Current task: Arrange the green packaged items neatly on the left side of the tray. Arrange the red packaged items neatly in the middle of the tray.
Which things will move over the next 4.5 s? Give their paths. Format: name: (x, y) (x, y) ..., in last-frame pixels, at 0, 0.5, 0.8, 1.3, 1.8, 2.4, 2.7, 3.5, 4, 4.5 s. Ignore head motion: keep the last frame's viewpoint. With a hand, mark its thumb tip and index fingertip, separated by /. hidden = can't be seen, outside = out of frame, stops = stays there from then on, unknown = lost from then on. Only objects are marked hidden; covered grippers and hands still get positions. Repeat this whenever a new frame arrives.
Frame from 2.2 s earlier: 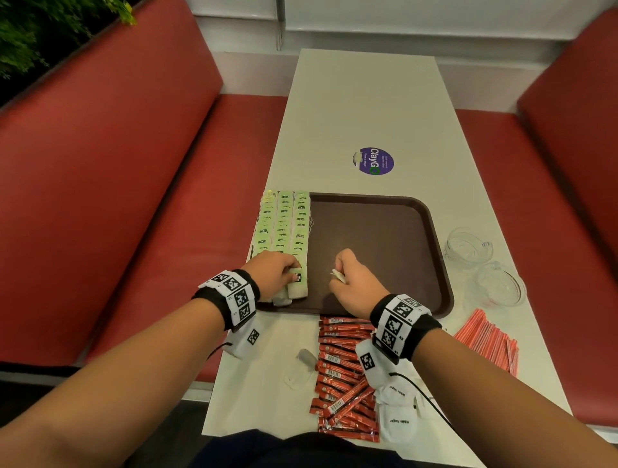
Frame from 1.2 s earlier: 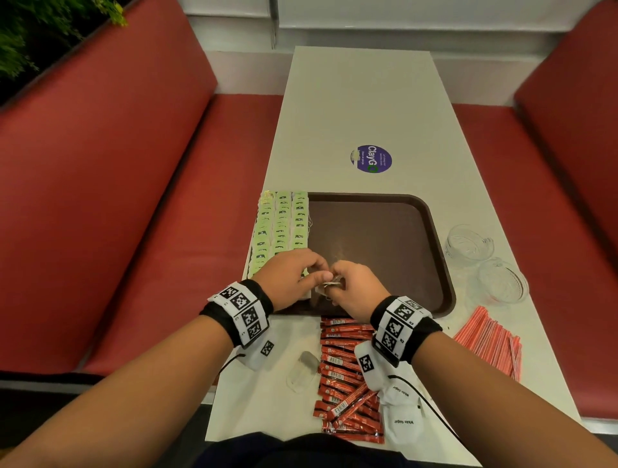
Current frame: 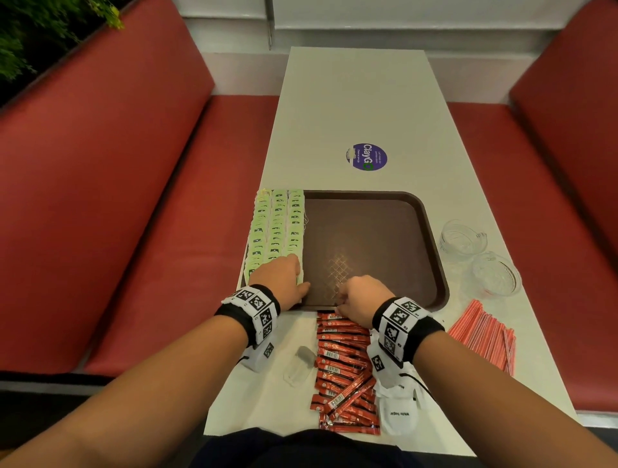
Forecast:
green tea bag: (299, 366) (299, 370) (299, 331) (294, 280) (280, 276) hidden hidden (270, 285) stops
left hand: (308, 281)/(297, 273) (307, 360)/(308, 348) (298, 319)/(299, 313) (302, 283)/(297, 281) (273, 271)/(276, 271) (290, 290)/(283, 270) (293, 300)/(282, 278) (345, 328)/(344, 308) (345, 325)/(338, 312) (349, 312)/(343, 302)
right hand: (337, 308)/(340, 308) (322, 315)/(316, 312) (313, 334)/(309, 311) (305, 284)/(306, 283) (295, 295)/(307, 285) (304, 285)/(303, 283) (303, 278)/(297, 281) (363, 297)/(352, 296) (364, 333)/(359, 312) (348, 313)/(348, 310)

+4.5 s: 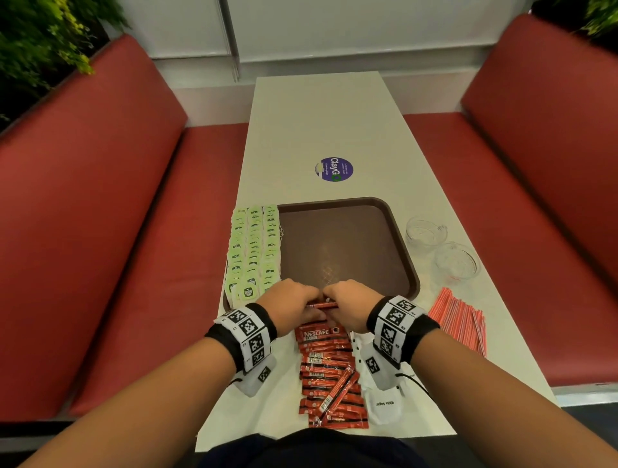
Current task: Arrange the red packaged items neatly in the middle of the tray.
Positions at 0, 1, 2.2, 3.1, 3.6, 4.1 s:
red Nescafe sachet: (323, 305) (308, 246) (303, 212) (302, 207) stops
red Nescafe sachet: hidden (332, 232) (326, 224) (301, 210) (304, 215) (303, 209)
left hand: (326, 311)/(321, 303) (298, 245)/(303, 241) (291, 218)/(293, 216) (289, 211)/(288, 211) (289, 214)/(291, 216) (305, 218)/(303, 222)
right hand: (326, 312)/(326, 310) (321, 242)/(324, 247) (332, 233)/(330, 234) (323, 274)/(325, 265) (323, 332)/(326, 322) (327, 323)/(327, 322)

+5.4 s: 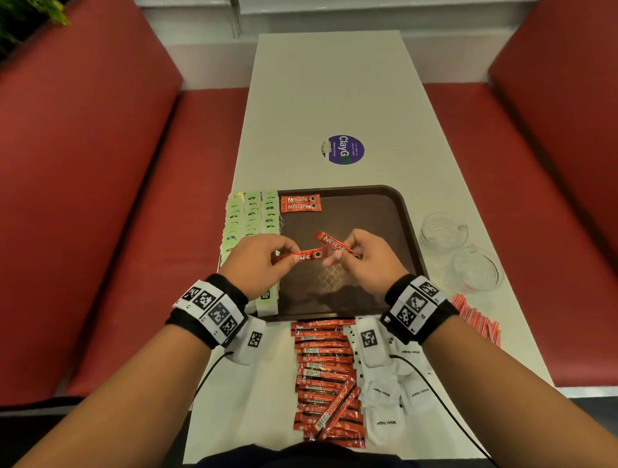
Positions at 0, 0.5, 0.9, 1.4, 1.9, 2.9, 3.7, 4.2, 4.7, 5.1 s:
red Nescafe sachet: (303, 256) (318, 237) (308, 213) stops
red Nescafe sachet: (335, 244) (338, 227) (338, 227) (332, 234) (330, 234) (310, 219) stops
red Nescafe sachet: hidden hidden hidden hidden hidden hidden hidden hidden (324, 325) (339, 295)
left hand: (297, 256)/(301, 257) (305, 236)/(311, 234) (297, 210)/(297, 209) (297, 218)/(298, 215) (332, 212)/(324, 233) (295, 210)/(291, 211) (313, 299)/(312, 299) (299, 331)/(298, 327) (311, 329)/(314, 321) (290, 277)/(295, 280)
right hand: (333, 251)/(341, 254) (329, 235)/(332, 239) (351, 225)/(341, 236) (341, 237)/(336, 234) (336, 239)/(334, 236) (328, 329)/(324, 317) (330, 341)/(333, 331) (326, 336)/(326, 335) (334, 318)/(331, 319) (352, 286)/(350, 299)

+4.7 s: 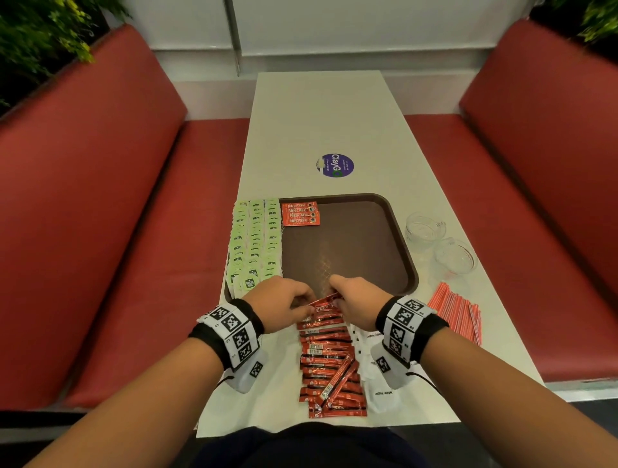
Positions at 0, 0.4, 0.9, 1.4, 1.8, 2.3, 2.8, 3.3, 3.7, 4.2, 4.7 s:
red Nescafe sachet: hidden (308, 266) (318, 251) (308, 227) (307, 229) (304, 224) stops
red Nescafe sachet: (325, 300) (337, 274) (333, 243) (343, 227) (337, 232) (331, 232) (312, 225) (308, 234) (309, 231) (302, 231) (302, 231)
left hand: (314, 307)/(316, 302) (294, 265)/(298, 268) (306, 251)/(308, 251) (298, 226)/(296, 225) (296, 225)/(294, 223) (309, 215)/(304, 217) (301, 220)/(299, 221) (295, 228)/(292, 230) (301, 227)/(294, 229) (316, 292)/(312, 292) (315, 328)/(318, 305)
right hand: (334, 298)/(331, 298) (348, 270)/(347, 279) (327, 251)/(332, 257) (350, 228)/(350, 244) (347, 230)/(342, 240) (339, 233)/(336, 236) (332, 248)/(335, 233) (327, 302)/(328, 304) (333, 316)/(332, 306) (333, 319)/(334, 316) (337, 321)/(338, 310)

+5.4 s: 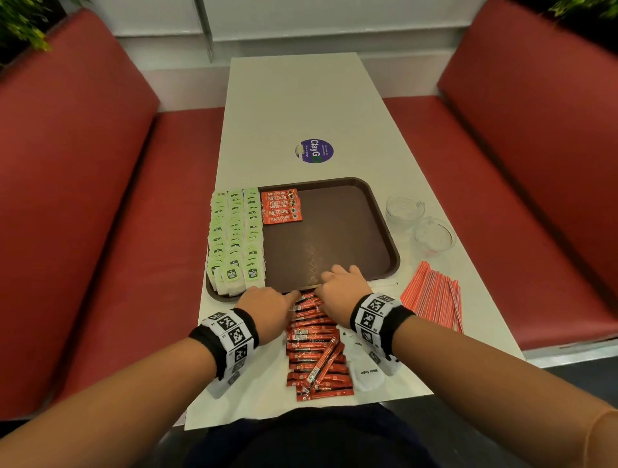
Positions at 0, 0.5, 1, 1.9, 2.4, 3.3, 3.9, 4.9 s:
red Nescafe sachet: hidden hidden hidden (291, 248) (296, 228) (286, 222) stops
red Nescafe sachet: hidden hidden hidden (322, 230) (311, 222) (310, 225) (289, 230) (286, 228)
left hand: (297, 307)/(297, 291) (292, 305)/(294, 293) (300, 299)/(289, 300) (280, 252)/(278, 248) (285, 228)/(284, 228) (294, 200)/(287, 207) (278, 225)/(275, 226) (287, 247)/(280, 250)
right hand: (321, 300)/(321, 297) (320, 304)/(315, 296) (315, 297)/(315, 294) (316, 244)/(328, 241) (309, 225)/(313, 227) (317, 227)/(318, 231) (308, 256)/(308, 243) (311, 302)/(316, 303)

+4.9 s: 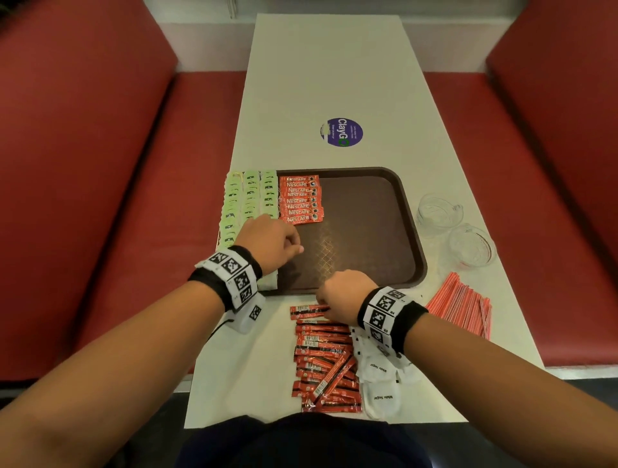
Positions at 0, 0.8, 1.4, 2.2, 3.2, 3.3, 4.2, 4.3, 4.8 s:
red Nescafe sachet: hidden hidden (328, 298) (307, 229) hidden hidden (309, 222) stops
red Nescafe sachet: (310, 312) (342, 276) (348, 285) (344, 234) (338, 231) (334, 230) (312, 230) (311, 230) (302, 234)
left hand: (304, 244)/(296, 247) (323, 325)/(320, 314) (319, 297)/(319, 296) (293, 222)/(291, 226) (331, 220)/(328, 221) (327, 231)/(327, 230) (303, 231)/(299, 230) (304, 231)/(300, 227) (295, 271)/(294, 273)
right hand: (324, 307)/(330, 307) (353, 287)/(345, 279) (337, 302)/(342, 296) (348, 235)/(353, 252) (337, 234)/(337, 238) (333, 235)/(332, 235) (324, 314)/(318, 302) (323, 316)/(319, 306) (327, 313)/(321, 315)

